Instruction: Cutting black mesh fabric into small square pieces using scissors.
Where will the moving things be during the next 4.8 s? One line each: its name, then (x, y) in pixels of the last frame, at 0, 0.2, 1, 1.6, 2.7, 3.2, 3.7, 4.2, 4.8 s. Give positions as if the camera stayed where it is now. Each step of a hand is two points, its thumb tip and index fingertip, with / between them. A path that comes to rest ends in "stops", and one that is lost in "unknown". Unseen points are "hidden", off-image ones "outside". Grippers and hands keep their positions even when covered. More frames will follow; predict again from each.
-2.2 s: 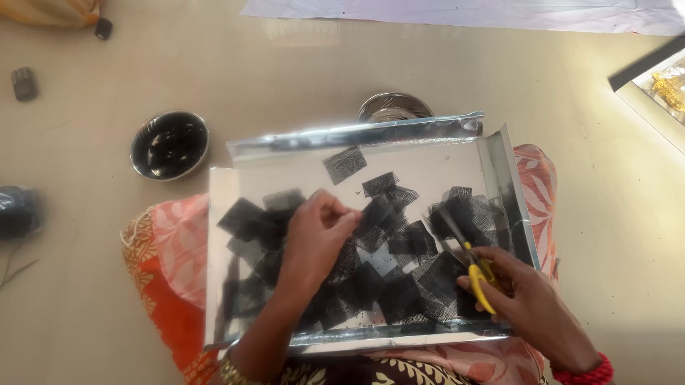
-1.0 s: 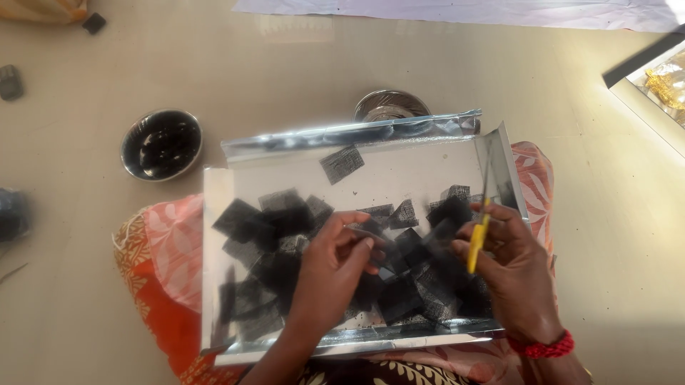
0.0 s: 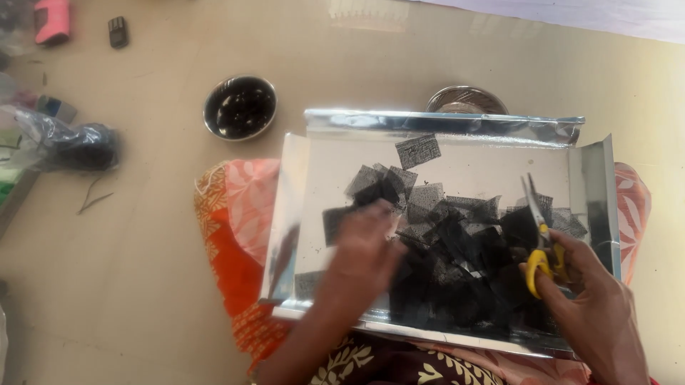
yellow-handled scissors: (542, 240) (576, 244) (558, 245) (542, 254) (531, 252) (542, 253) (535, 254) (542, 252) (534, 237)
pile of black mesh squares: (455, 257) (457, 256) (459, 258) (464, 259) (459, 262) (454, 256) (454, 256) (457, 261) (433, 252)
left hand: (403, 254)/(401, 227) (335, 207)/(331, 197) (378, 193)/(383, 194) (384, 215)/(384, 205) (381, 229)/(379, 202) (339, 251)/(336, 238) (335, 290)/(335, 284) (447, 297)/(424, 212) (389, 241)/(393, 233)
right hand: (537, 272)/(552, 235) (566, 261)/(585, 227) (550, 276)/(562, 239) (541, 286)/(550, 245) (529, 281)/(537, 240) (543, 282)/(550, 244) (534, 283)/(542, 242) (542, 271)/(553, 240) (535, 262)/(542, 224)

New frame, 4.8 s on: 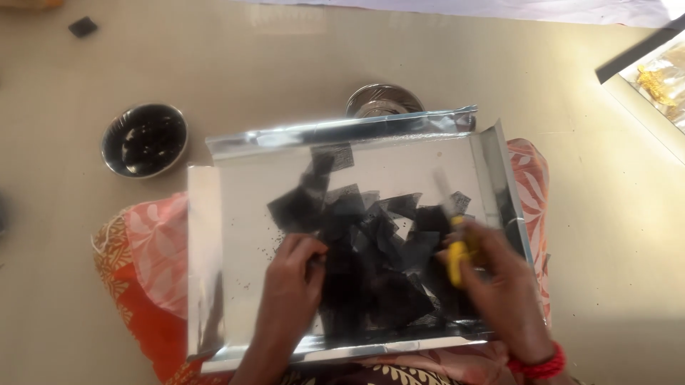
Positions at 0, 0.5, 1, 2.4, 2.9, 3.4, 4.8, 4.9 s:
yellow-handled scissors: (456, 233) (439, 226) (486, 222) (500, 220) (464, 240) (500, 223) (504, 232) (506, 233)
pile of black mesh squares: (369, 262) (372, 253) (376, 259) (376, 265) (362, 259) (360, 257) (326, 246) (331, 244)
left hand: (321, 262)/(325, 252) (387, 290)/(367, 227) (338, 245)/(337, 243) (301, 263)/(281, 226) (383, 293)/(381, 258) (397, 281)/(393, 243) (426, 284)/(422, 275) (432, 279)/(426, 276)
right hand: (460, 258)/(461, 219) (441, 252)/(441, 215) (484, 251)/(489, 213) (494, 245)/(500, 209) (460, 259)/(455, 228) (489, 246)/(493, 214) (498, 258)/(500, 220) (499, 257)/(502, 221)

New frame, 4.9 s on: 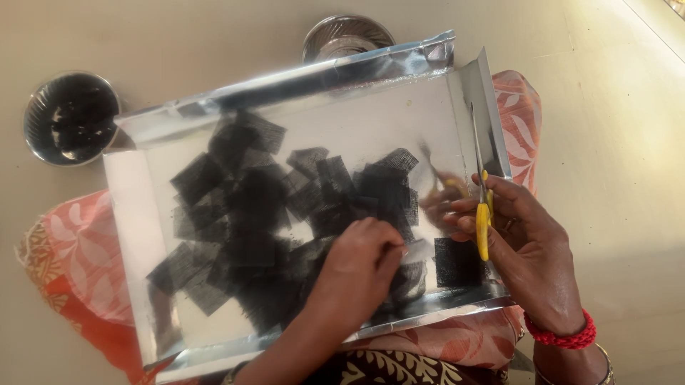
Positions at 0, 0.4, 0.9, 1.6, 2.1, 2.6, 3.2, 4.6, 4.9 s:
yellow-handled scissors: (483, 192) (452, 202) (479, 187) (479, 189) (493, 184) (533, 167) (535, 172) (424, 191) (455, 185)
pile of black mesh squares: (289, 222) (286, 226) (289, 223) (293, 222) (292, 223) (281, 220) (287, 228) (320, 224) (332, 224)
left hand: (403, 251)/(397, 247) (388, 230)/(392, 235) (367, 239)/(355, 216) (364, 250)/(361, 242) (384, 274)/(380, 268) (373, 249)/(370, 223) (443, 276)/(446, 266) (246, 274)/(218, 247) (345, 306)/(322, 245)
right hand: (475, 221)/(478, 179) (435, 239)/(440, 190) (461, 217)/(474, 176) (469, 219)/(480, 178) (479, 212)/(495, 169) (507, 195)/(529, 154) (508, 204)/(532, 163) (426, 217)/(426, 179) (450, 211)/(457, 174)

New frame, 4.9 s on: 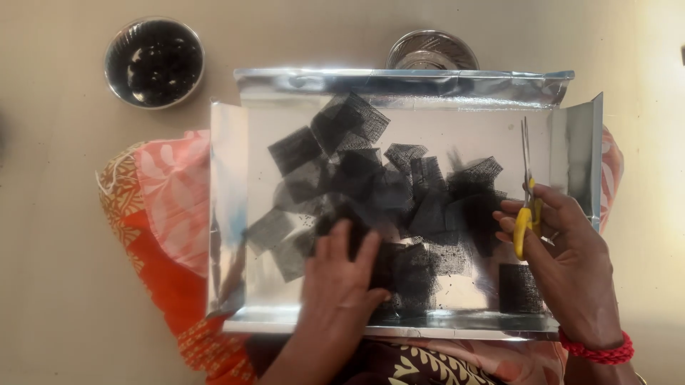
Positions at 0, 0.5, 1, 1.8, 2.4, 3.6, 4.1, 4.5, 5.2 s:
yellow-handled scissors: (528, 199) (440, 245) (515, 200) (539, 204) (544, 205) (546, 202) (546, 200) (587, 199) (576, 197)
pile of black mesh squares: (380, 214) (372, 213) (379, 209) (404, 226) (411, 230) (427, 231) (433, 228) (443, 224) (439, 220)
left hand: (384, 295)/(371, 231) (326, 237)/(328, 209) (366, 253)/(364, 210) (406, 214)/(400, 179) (378, 171)/(385, 156) (310, 196)/(276, 146) (359, 203)/(357, 182) (451, 262)/(461, 201) (394, 206)/(378, 209)
right hand: (519, 224)/(530, 190) (438, 275)/(421, 235) (510, 226)/(513, 187) (532, 236)/(549, 195) (537, 236)/(557, 194) (534, 233)/(557, 192) (533, 231)/(556, 188) (570, 218)/(576, 184) (566, 219)/(569, 180)

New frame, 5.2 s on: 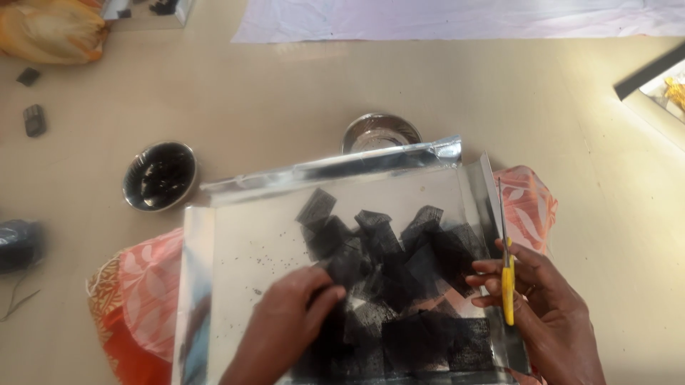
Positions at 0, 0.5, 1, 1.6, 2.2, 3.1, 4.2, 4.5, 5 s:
yellow-handled scissors: (506, 261) (491, 254) (485, 258) (488, 255) (475, 257) (477, 265) (464, 267) (476, 271) (440, 277)
pile of black mesh squares: (396, 294) (388, 300) (390, 298) (389, 299) (377, 296) (377, 291) (369, 297) (370, 290) (361, 305)
black mesh square: (316, 207) (316, 207) (332, 212) hidden hidden hidden hidden hidden hidden
black mesh piece: hidden hidden hidden hidden hidden hidden hidden (393, 258) (387, 293)
left hand: (341, 290)/(331, 293) (341, 264)/(341, 232) (334, 221)/(326, 216) (330, 260)/(321, 237) (303, 266)/(312, 246) (372, 227)/(369, 226) (400, 313)/(405, 269) (394, 271)/(395, 261) (377, 301)/(372, 302)
right hand: (499, 284)/(500, 245) (491, 286)/(498, 244) (483, 288)/(491, 246) (483, 284)/(491, 244) (473, 286)/(479, 249) (474, 291)/(483, 254) (462, 297)/(467, 256) (476, 302)/(479, 261) (430, 309)/(438, 263)

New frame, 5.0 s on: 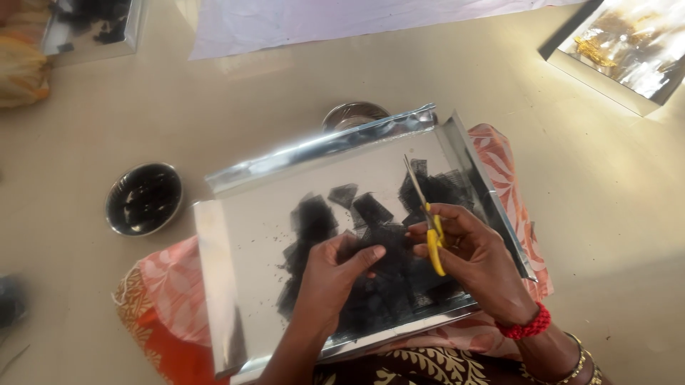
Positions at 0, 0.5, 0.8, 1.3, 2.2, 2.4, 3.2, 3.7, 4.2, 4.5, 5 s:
yellow-handled scissors: (430, 219) (419, 225) (414, 227) (418, 229) (432, 214) (421, 217) (432, 209) (442, 207) (436, 207) (438, 211) (424, 215)
black mesh piece: (387, 244) (379, 246) (380, 248) (384, 249) (382, 245) (384, 243) (396, 235) (400, 236) (404, 245) (364, 243) (357, 258)
left hand: (381, 250)/(376, 255) (371, 255)/(362, 259) (382, 257)/(374, 267) (363, 247)/(364, 248) (377, 257)/(363, 227) (378, 258)/(367, 224) (381, 246)/(368, 231) (377, 251)/(366, 225) (388, 259)/(389, 254) (349, 233)/(357, 236) (362, 267)/(358, 242)
right hand: (427, 247)/(426, 209) (410, 254)/(411, 219) (405, 258)/(408, 220) (409, 257)/(413, 224) (423, 243)/(429, 207) (413, 249)/(416, 211) (419, 239)/(427, 204) (430, 233)/(432, 202) (426, 237)/(425, 207) (428, 241)/(428, 210) (426, 239)/(419, 202)

